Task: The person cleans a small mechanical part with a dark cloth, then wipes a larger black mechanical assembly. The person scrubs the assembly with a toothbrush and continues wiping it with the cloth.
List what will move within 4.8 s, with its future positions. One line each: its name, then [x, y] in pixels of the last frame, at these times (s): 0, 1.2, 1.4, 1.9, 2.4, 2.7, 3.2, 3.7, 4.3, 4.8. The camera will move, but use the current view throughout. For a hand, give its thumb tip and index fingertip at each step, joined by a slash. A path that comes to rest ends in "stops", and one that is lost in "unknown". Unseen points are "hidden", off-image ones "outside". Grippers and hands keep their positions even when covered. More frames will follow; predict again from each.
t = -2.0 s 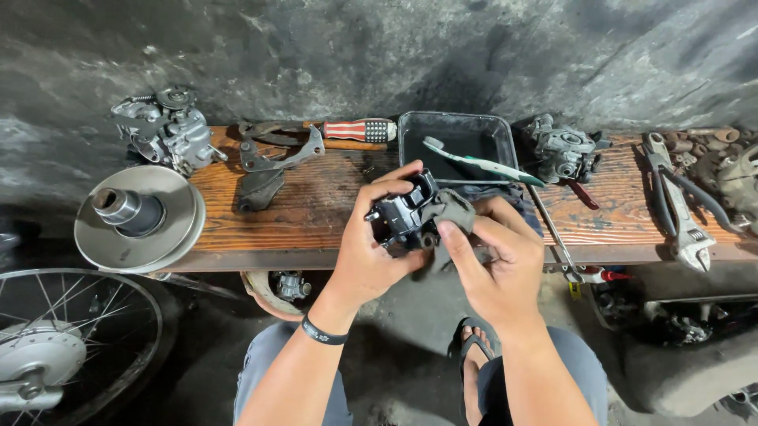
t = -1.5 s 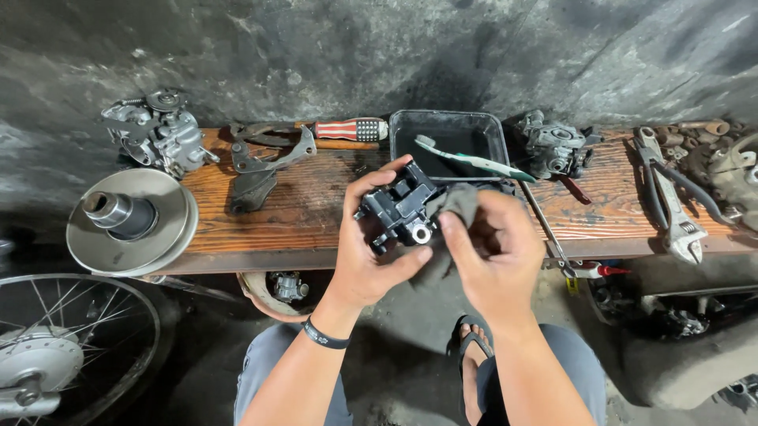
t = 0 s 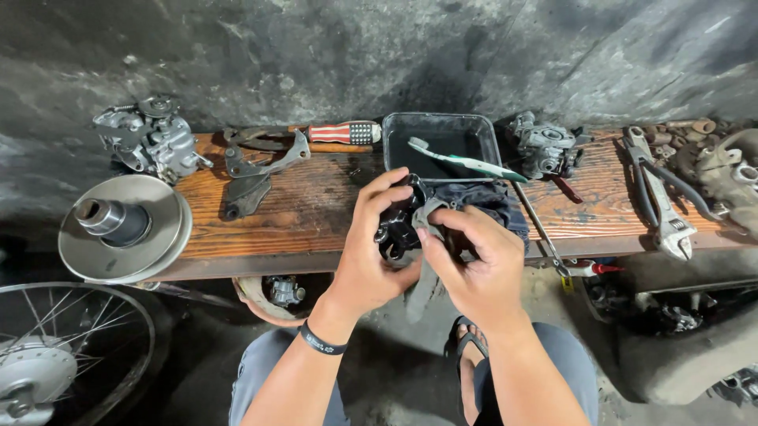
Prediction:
black brake caliper: [400, 222] [406, 224] [408, 230] [412, 228] [378, 211] [387, 209] [398, 212] [402, 215] [395, 214] [401, 221]
gray rag: [429, 243] [453, 221] [444, 239] [434, 245] [450, 242] [448, 196] [444, 203] [445, 217] [444, 217] [464, 237]
left hand: [431, 246]/[410, 185] [427, 244]/[391, 171] [434, 243]/[404, 181] [431, 246]/[416, 187] [424, 232]/[344, 163] [432, 241]/[364, 162] [420, 245]/[387, 165] [423, 249]/[388, 168] [418, 250]/[380, 169] [427, 253]/[389, 174]
right hand: [424, 230]/[432, 220] [455, 213]/[462, 208] [436, 231]/[439, 221] [429, 235]/[427, 227] [462, 212]/[459, 208] [446, 216]/[446, 193] [452, 213]/[442, 211] [442, 223]/[429, 205] [443, 223]/[420, 218] [446, 238]/[439, 229]

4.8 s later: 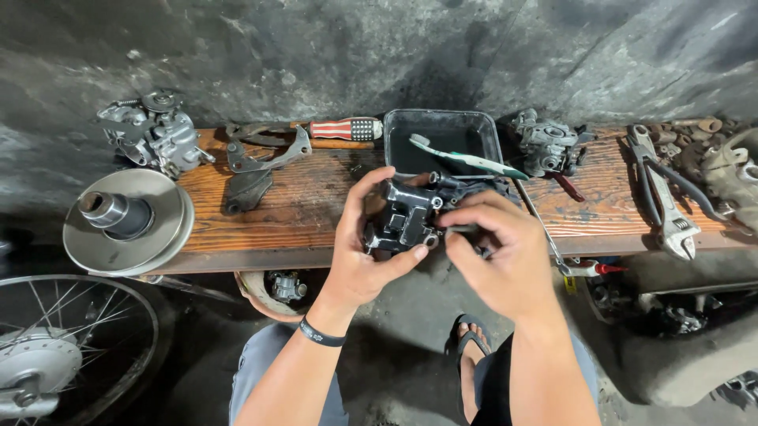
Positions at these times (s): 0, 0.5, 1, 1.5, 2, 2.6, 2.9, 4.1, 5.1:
black brake caliper: [403, 218] [404, 219] [406, 218] [391, 215] [390, 215] [388, 214] [387, 213] [394, 218] [406, 221]
gray rag: [467, 234] [456, 235] [468, 214] [441, 213] [454, 222] [442, 222] [433, 208] [438, 225] [428, 239]
left hand: [429, 251]/[391, 170] [433, 251]/[393, 171] [434, 251]/[393, 172] [411, 246]/[372, 172] [411, 248]/[368, 167] [415, 247]/[376, 162] [409, 243]/[370, 166] [419, 230]/[390, 176] [411, 233]/[408, 183]
right hand: [449, 236]/[441, 226] [449, 229]/[444, 218] [454, 207]/[446, 192] [442, 223]/[423, 217] [446, 229]/[445, 202] [432, 230]/[422, 221] [438, 219]/[421, 206] [426, 215]/[434, 207] [418, 236]/[439, 243]

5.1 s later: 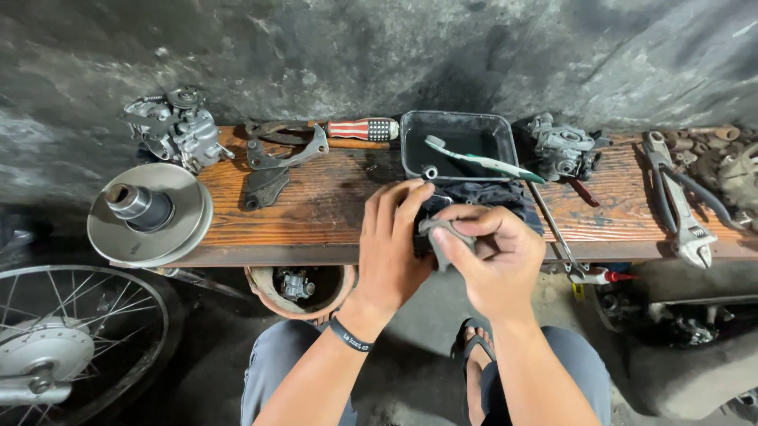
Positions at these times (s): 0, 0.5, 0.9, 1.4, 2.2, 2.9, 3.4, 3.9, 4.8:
black brake caliper: [426, 219] [411, 213] [412, 215] [405, 212] [403, 204] [435, 232] [434, 243] [406, 194] [403, 173]
gray rag: [448, 238] [453, 243] [451, 246] [457, 234] [457, 274] [532, 219] [462, 221] [434, 177] hidden
left hand: [429, 232]/[431, 181] [436, 220]/[401, 179] [439, 222]/[407, 179] [455, 226]/[394, 179] [432, 226]/[371, 168] [463, 244]/[431, 209] [447, 279]/[451, 228] [434, 233]/[383, 160] [434, 203]/[372, 129]
right hand: [438, 235]/[458, 241] [431, 232]/[452, 237] [432, 238]/[449, 240] [493, 204]/[511, 204] [463, 246]/[461, 233] [559, 181]/[563, 161] [479, 189]/[474, 177] [431, 195]/[434, 173] [451, 195]/[455, 140]

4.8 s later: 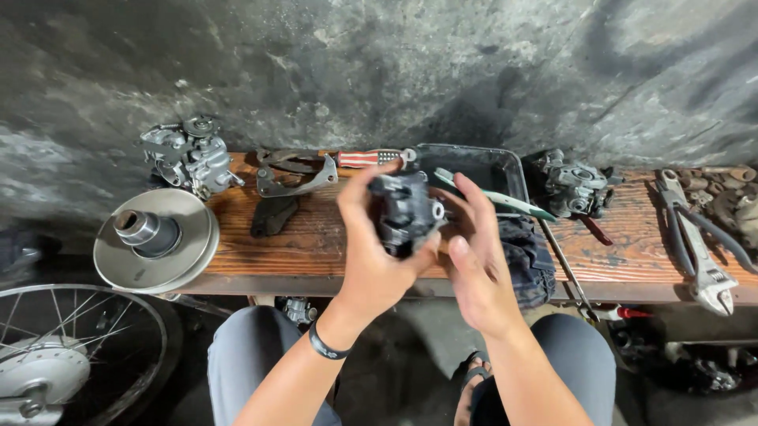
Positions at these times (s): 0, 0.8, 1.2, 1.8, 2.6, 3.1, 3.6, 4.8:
black brake caliper: [405, 211] [465, 232] [423, 233] [419, 230] [398, 257] [414, 248] [403, 256] [386, 245]
gray rag: hidden [374, 240] [385, 242] [391, 257] [374, 278] [358, 269] [385, 253] [331, 237]
left hand: [436, 240]/[375, 168] [376, 246]/[366, 209] [387, 256]/[389, 210] [418, 281]/[408, 237] [403, 299]/[395, 272] [387, 265]/[357, 236] [392, 249]/[381, 245] [361, 221]/[347, 219]
right hand: [453, 237]/[457, 179] [503, 225]/[483, 181] [446, 229]/[432, 187] [433, 230]/[416, 199] [420, 243]/[387, 220] [456, 235]/[403, 206] [370, 324]/[393, 209] [362, 287]/[388, 210]

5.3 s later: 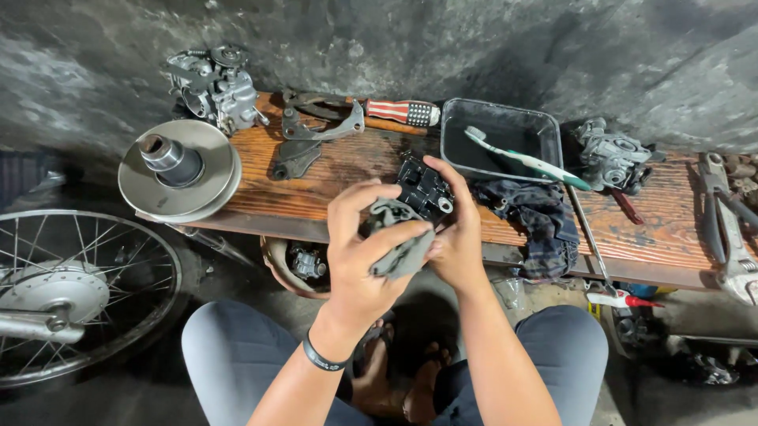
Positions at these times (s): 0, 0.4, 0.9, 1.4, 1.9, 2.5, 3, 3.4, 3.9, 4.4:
black brake caliper: [424, 192] [427, 194] [419, 205] [418, 199] [417, 162] [379, 151] [369, 148] stops
gray rag: [398, 239] [415, 222] [365, 202] [373, 203] [371, 183] [338, 179] stops
small metal bleeder screw: hidden hidden hidden hidden hidden [445, 204] [421, 208] [419, 209] stops
left hand: [441, 241]/[430, 226] [434, 237]/[427, 207] [384, 189]/[389, 169] [435, 238]/[411, 161] [433, 193]/[385, 122] [410, 175]/[351, 116] [402, 177]/[339, 120] [403, 177]/[345, 122] stops
right hand: [407, 249]/[428, 158] [395, 221]/[430, 161] [383, 247]/[425, 172] [412, 236]/[433, 158] [505, 217]/[511, 199] [438, 213]/[450, 207] [420, 209]/[429, 203] [419, 211]/[431, 208] [419, 212]/[425, 206] [416, 208]/[421, 204]

